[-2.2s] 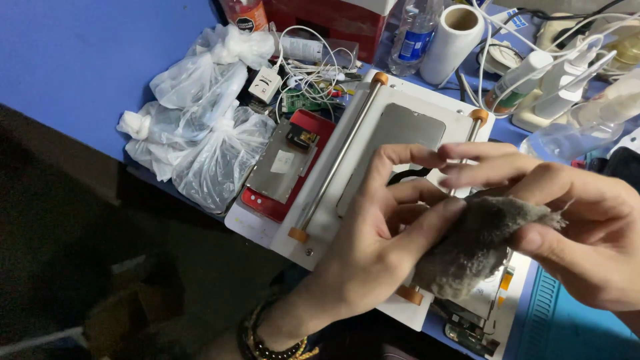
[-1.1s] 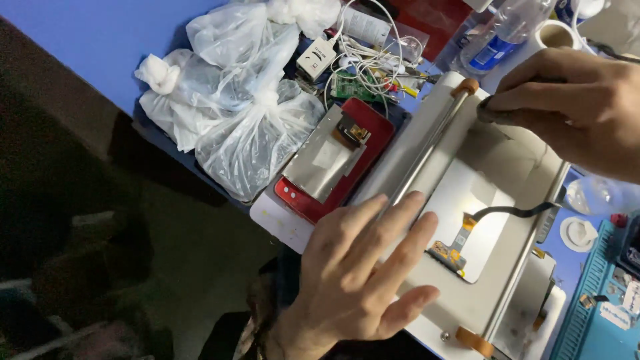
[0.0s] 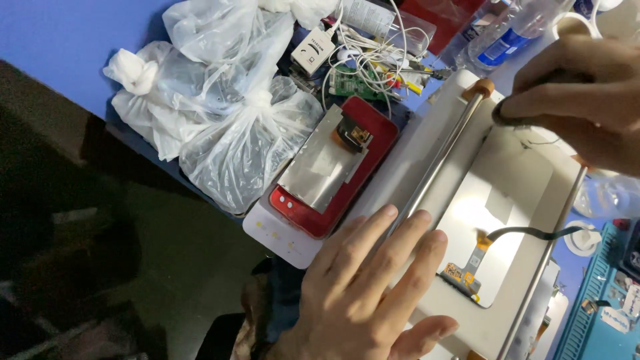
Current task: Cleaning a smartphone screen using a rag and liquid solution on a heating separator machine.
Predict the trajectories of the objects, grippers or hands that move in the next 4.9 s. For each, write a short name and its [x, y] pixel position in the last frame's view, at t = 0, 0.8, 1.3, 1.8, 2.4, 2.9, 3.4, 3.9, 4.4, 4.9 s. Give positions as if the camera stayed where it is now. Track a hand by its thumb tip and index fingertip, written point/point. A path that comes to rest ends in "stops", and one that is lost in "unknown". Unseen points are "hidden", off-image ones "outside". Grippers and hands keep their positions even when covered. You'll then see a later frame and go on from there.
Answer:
grey cleaning rag: [512, 114] [492, 141] [492, 138] [493, 141] [500, 123] [519, 104] [515, 106] [477, 166] [471, 192] [478, 179]
left hand: [457, 321]/[439, 236] [458, 323]/[438, 236] [458, 322]/[438, 235] [456, 321]/[440, 236] [459, 323]/[437, 235] [454, 321]/[433, 234] [453, 323]/[432, 234] [452, 320]/[430, 232] [452, 319]/[422, 244] [452, 320]/[419, 250]
right hand: [513, 130]/[505, 117] [503, 137]/[488, 130] [507, 135]/[489, 128] [502, 140]/[487, 130] [508, 125]/[497, 116] [515, 114]/[507, 102] [515, 114]/[509, 101] [484, 160]/[472, 148] [472, 200]/[451, 188] [469, 201]/[449, 184]

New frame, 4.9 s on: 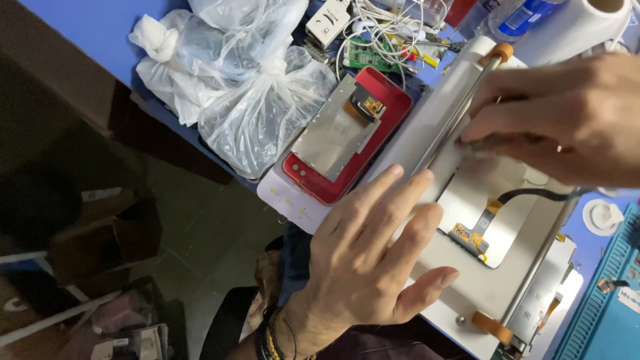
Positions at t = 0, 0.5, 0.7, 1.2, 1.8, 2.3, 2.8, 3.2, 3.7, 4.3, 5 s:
grey cleaning rag: [490, 145] [491, 151] [477, 165] [468, 173] [478, 166] [468, 182] [463, 201] [480, 170] [463, 203] [465, 200] [476, 189]
left hand: [456, 269]/[427, 208] [457, 268]/[424, 211] [457, 266]/[423, 212] [457, 266]/[424, 209] [447, 265]/[403, 192] [445, 262]/[405, 187] [453, 259]/[408, 185] [452, 259]/[415, 183] [454, 258]/[420, 180] stops
right hand: [480, 167]/[460, 150] [484, 167]/[461, 154] [478, 174]/[456, 157] [470, 188]/[447, 170] [463, 190]/[447, 176] [461, 203]/[445, 186] [457, 206]/[440, 190] [462, 199]/[444, 184] [460, 189]/[446, 174] [458, 206]/[438, 187] [458, 204]/[435, 186]

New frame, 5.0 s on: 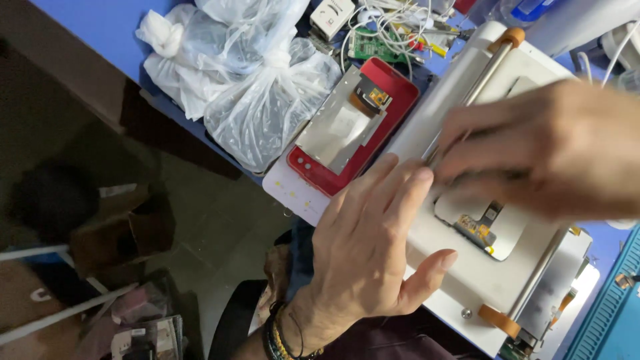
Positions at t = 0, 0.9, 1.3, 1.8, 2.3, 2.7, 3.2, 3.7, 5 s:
grey cleaning rag: [480, 180] [470, 189] [475, 182] [526, 104] [554, 64] [571, 71] [561, 64] [584, 74] [599, 87]
left hand: [454, 248]/[418, 169] [454, 248]/[419, 172] [456, 248]/[420, 170] [456, 250]/[421, 172] [457, 255]/[416, 182] [456, 250]/[456, 180] [457, 248]/[461, 179] [459, 244]/[458, 175] [463, 236]/[452, 165]
right hand: [462, 196]/[438, 178] [462, 198]/[441, 180] [468, 191]/[447, 171] [503, 131]/[489, 108] [528, 89]/[525, 63] [539, 87]/[554, 58] [541, 83]/[552, 61] [552, 90]/[566, 69] [566, 107]/[585, 72]

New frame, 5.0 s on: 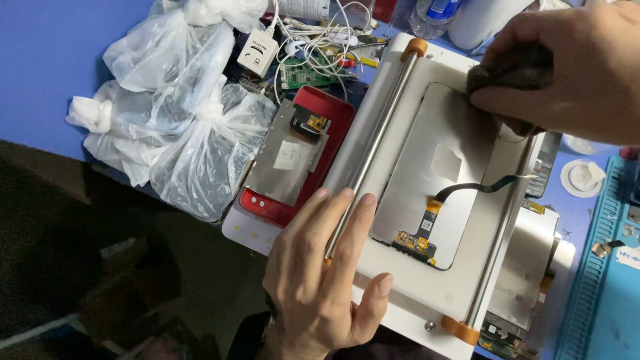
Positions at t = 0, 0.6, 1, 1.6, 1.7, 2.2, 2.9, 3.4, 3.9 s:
grey cleaning rag: [512, 78] [456, 61] [457, 62] [502, 80] [481, 71] [529, 87] [535, 92] outside outside
left hand: [386, 268]/[365, 198] [388, 271]/[370, 201] [391, 273]/[373, 203] [390, 273]/[370, 202] [391, 274]/[371, 203] [390, 271]/[371, 201] [392, 273]/[372, 204] [435, 313]/[398, 240] outside
right hand: [487, 102]/[497, 66] [441, 84]/[445, 59] [448, 85]/[450, 63] [477, 99]/[482, 76] [470, 95]/[473, 73] [509, 110]/[514, 82] [509, 117]/[517, 98] [623, 301]/outside outside

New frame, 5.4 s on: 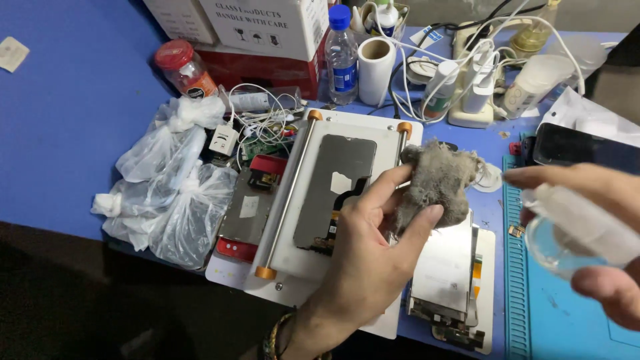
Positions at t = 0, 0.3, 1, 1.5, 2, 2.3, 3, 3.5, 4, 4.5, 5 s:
grey cleaning rag: [436, 183] [437, 188] [440, 197] [412, 242] [417, 236] [424, 236] [451, 201] [427, 103] [351, 112] [355, 116] [369, 122]
clear spray bottle: [575, 232] [529, 250] [509, 155] [500, 111] [424, 92] stops
left hand: [441, 211]/[433, 173] [442, 214]/[430, 175] [442, 223]/[434, 184] [399, 245]/[408, 224] [413, 242]/[424, 223] [398, 236]/[404, 209] [410, 265]/[408, 216] [324, 242]/[324, 213] [299, 228]/[291, 191] [304, 234]/[296, 194] [301, 231]/[294, 189]
right hand: [579, 253]/[537, 174] [530, 246]/[489, 209] unknown

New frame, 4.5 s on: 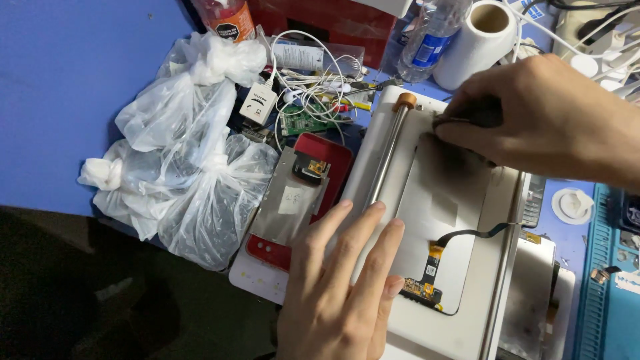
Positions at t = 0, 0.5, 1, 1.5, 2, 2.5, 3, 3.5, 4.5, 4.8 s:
grey cleaning rag: [470, 115] [486, 127] [483, 129] [480, 125] [485, 131] [458, 155] [452, 153] [472, 144] [485, 148] [500, 151]
right hand: [446, 135]/[455, 120] [460, 143]/[469, 125] [459, 141]/[463, 125] [456, 139]/[461, 123] [469, 146]/[472, 131] [481, 153]/[464, 132] [473, 154]/[460, 134] [483, 154]/[466, 130] [477, 157]/[483, 135] [484, 158]/[497, 139]

